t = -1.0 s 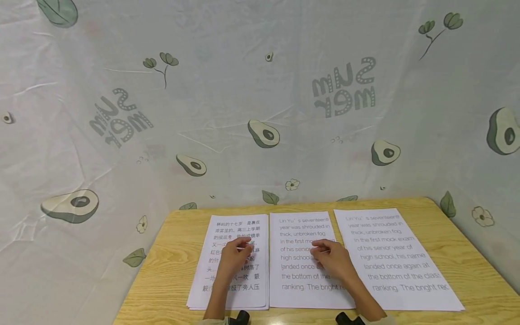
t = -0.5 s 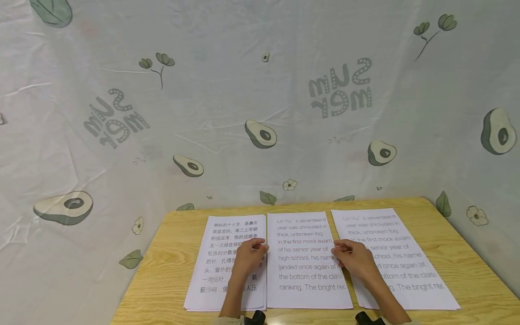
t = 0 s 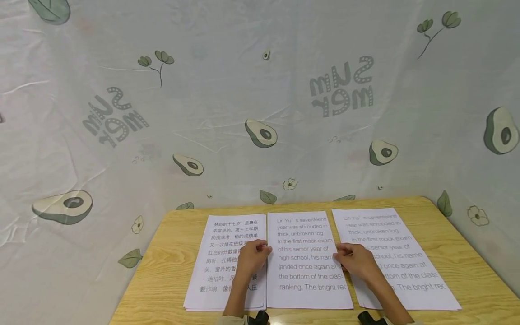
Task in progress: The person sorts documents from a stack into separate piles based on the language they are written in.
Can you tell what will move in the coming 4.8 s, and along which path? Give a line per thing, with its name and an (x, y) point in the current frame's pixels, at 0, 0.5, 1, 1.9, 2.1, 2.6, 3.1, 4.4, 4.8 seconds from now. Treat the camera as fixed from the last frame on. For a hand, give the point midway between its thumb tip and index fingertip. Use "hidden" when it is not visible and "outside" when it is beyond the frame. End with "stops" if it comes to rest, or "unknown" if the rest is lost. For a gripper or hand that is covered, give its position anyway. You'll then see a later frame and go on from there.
white sheet with English text: (306, 256) (306, 256) (307, 255) (306, 255) (306, 255) (307, 253) (321, 251) (376, 250) (386, 251)
left hand: (275, 246) (276, 245) (278, 244) (275, 244) (275, 246) (276, 244) (289, 243) (341, 240) (351, 240)
right hand: (340, 250) (339, 249) (337, 248) (341, 246) (341, 246) (344, 244) (358, 241) (415, 243) (424, 242)

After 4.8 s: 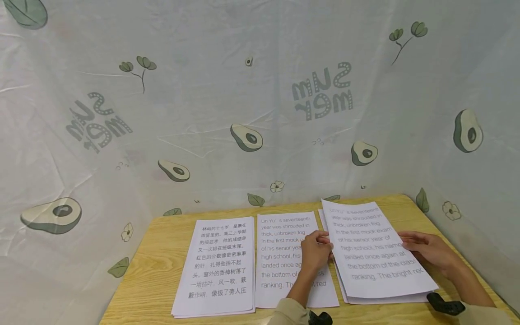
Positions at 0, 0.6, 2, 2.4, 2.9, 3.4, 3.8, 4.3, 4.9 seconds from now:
white sheet with English text: (292, 257) (292, 257) (292, 257) (292, 257) (292, 256) (293, 255) (299, 250) (316, 244) (341, 247)
left hand: (336, 239) (336, 240) (262, 243) (263, 245) (264, 245) (264, 244) (267, 239) (284, 234) (307, 237)
right hand: (404, 238) (408, 240) (329, 246) (327, 248) (325, 248) (326, 246) (333, 241) (352, 235) (376, 236)

